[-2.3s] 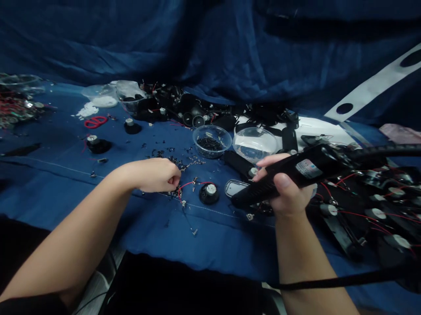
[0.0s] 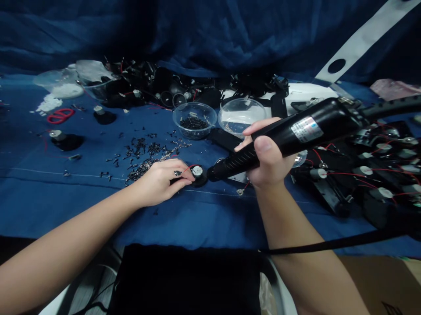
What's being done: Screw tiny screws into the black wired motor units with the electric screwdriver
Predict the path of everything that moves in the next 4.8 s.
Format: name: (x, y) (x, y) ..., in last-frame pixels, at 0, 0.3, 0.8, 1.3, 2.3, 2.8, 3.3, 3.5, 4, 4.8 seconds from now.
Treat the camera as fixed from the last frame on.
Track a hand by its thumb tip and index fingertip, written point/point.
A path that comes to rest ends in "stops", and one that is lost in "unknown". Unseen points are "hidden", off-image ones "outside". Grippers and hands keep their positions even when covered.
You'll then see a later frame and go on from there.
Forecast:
black electric screwdriver: (282, 142) (282, 141) (282, 142) (283, 140) (282, 141) (283, 141) (282, 140) (282, 140) (280, 141) (290, 142)
left hand: (191, 179)/(193, 182) (189, 179)/(193, 182) (187, 180)/(192, 181) (184, 185)/(188, 185) (188, 177)/(190, 180) (188, 178)/(192, 181) (190, 179)/(192, 181) (188, 180)/(192, 180) (189, 186)/(191, 189) (168, 152)/(171, 155)
right hand: (256, 136)/(245, 135) (257, 136)/(244, 136) (253, 139)/(243, 135) (252, 141)/(243, 136) (252, 139)/(243, 137) (251, 140)/(242, 137) (254, 139)/(243, 138) (254, 139)/(242, 137) (253, 140)/(242, 136) (330, 116)/(276, 125)

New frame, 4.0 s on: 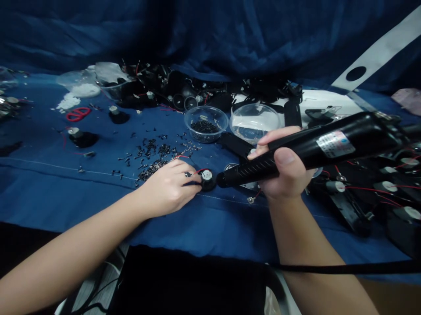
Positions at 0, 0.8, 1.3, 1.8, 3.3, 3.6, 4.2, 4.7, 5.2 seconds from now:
black electric screwdriver: (304, 152) (312, 153) (313, 153) (313, 153) (322, 161) (331, 155) (323, 152) stops
left hand: (198, 190)/(200, 193) (178, 154)/(180, 157) (176, 150)/(177, 152) (184, 148)/(184, 152) (206, 197)/(197, 193) (194, 190)/(197, 184) (204, 180)/(195, 177) (205, 179)/(202, 181) (203, 179)/(201, 184)
right hand: (275, 149)/(260, 144) (360, 129)/(296, 135) (361, 130)/(296, 134) (361, 130)/(296, 133) (393, 136)/(307, 136) (412, 131)/(319, 133) outside/(332, 128) (407, 128)/(332, 129) (402, 132)/(330, 129)

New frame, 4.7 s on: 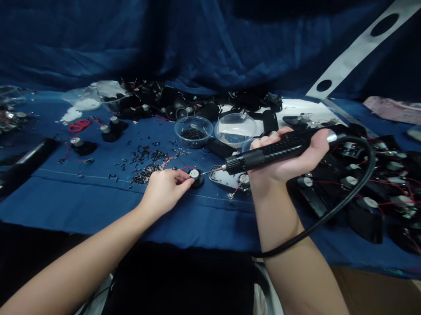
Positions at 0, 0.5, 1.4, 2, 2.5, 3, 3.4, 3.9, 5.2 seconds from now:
black electric screwdriver: (279, 151) (279, 151) (224, 151) (226, 153) (228, 153) (246, 148) (254, 144) (251, 146) (245, 147)
round black motor unit with red wire: (195, 178) (196, 178) (201, 175) (200, 174) (200, 174) (199, 174) (199, 174) (199, 174) (202, 170)
left hand: (192, 179)/(190, 181) (191, 179)/(189, 184) (195, 178)/(195, 180) (198, 177)/(194, 180) (194, 174)/(192, 180) (151, 166)/(151, 167) (179, 158)/(188, 153) (183, 166)/(179, 168) (195, 174)/(197, 176)
right hand: (330, 130)/(282, 133) (330, 134)/(281, 133) (261, 133)/(226, 139) (262, 133)/(230, 139) (260, 135)/(229, 140) (290, 132)/(257, 133) (301, 129)/(266, 129) (298, 130)/(262, 132) (293, 131)/(252, 133)

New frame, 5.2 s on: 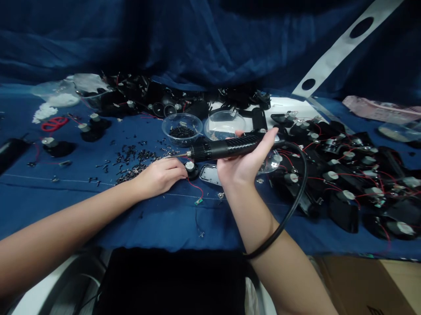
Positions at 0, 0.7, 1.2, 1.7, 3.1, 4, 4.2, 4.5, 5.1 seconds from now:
black electric screwdriver: (234, 146) (249, 145) (262, 144) (249, 148) (226, 154) (194, 114) (199, 113) (195, 114) (226, 118)
round black motor unit with red wire: (191, 170) (189, 164) (186, 165) (188, 164) (185, 164) hidden hidden hidden (184, 162)
left hand: (184, 174)/(186, 176) (183, 170)/(187, 168) (183, 174)/(187, 172) (185, 173)/(188, 171) (186, 171)/(186, 173) (185, 168)/(186, 168) stops

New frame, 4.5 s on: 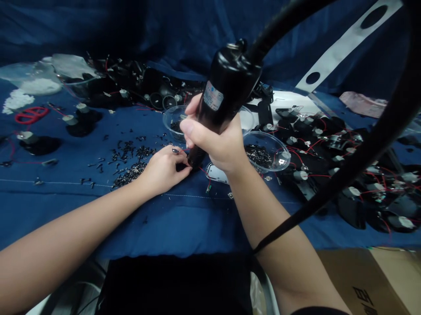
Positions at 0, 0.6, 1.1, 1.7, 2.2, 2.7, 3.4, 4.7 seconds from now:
black electric screwdriver: (216, 105) (264, 110) (251, 134) (241, 144) (243, 145) (246, 143) (257, 146) (256, 143)
flat black plastic housing: hidden hidden hidden hidden hidden (98, 65) (170, 154) (179, 173)
left hand: (190, 167)/(189, 168) (186, 168)/(189, 165) (138, 143)/(141, 142) (179, 95)/(179, 99) (194, 94)/(188, 94) (134, 84)/(128, 84) (176, 153)/(178, 153) (187, 188)/(189, 172)
right hand: (173, 121)/(189, 116) (233, 111)/(234, 105) (224, 130)/(230, 125) (220, 140)/(225, 132) (222, 140)/(227, 133) (222, 138)/(228, 133) (233, 142)/(238, 132) (229, 139)/(233, 133)

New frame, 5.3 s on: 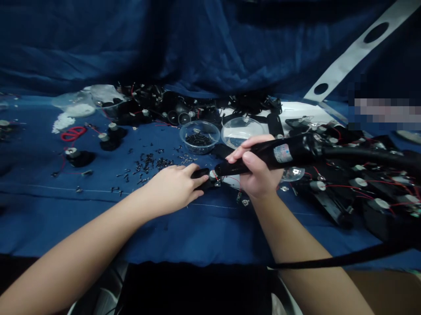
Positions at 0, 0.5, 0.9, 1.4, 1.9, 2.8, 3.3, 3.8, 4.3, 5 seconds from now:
black electric screwdriver: (265, 157) (281, 148) (273, 146) (276, 146) (278, 155) (293, 130) (229, 121) (227, 109) (224, 112) (227, 118)
flat black plastic housing: (197, 179) (196, 177) (196, 177) (196, 177) (196, 177) (198, 174) (201, 170) (197, 170) (196, 175) (203, 178)
left hand: (201, 193)/(207, 179) (164, 170)/(167, 172) (172, 192)/(174, 193) (174, 184)/(172, 185) (191, 171)/(191, 163) (203, 171)/(205, 171) (210, 174)/(212, 169) (211, 174)/(205, 172) (206, 185)/(208, 171) (210, 191)/(212, 174)
right hand: (243, 153)/(244, 148) (311, 127)/(274, 133) (297, 126)/(262, 135) (305, 127)/(264, 135) (313, 137)/(261, 138) (265, 124)/(243, 129) (196, 131)/(206, 130) (195, 119)/(208, 127) (194, 132)/(207, 133) (199, 125)/(207, 129)

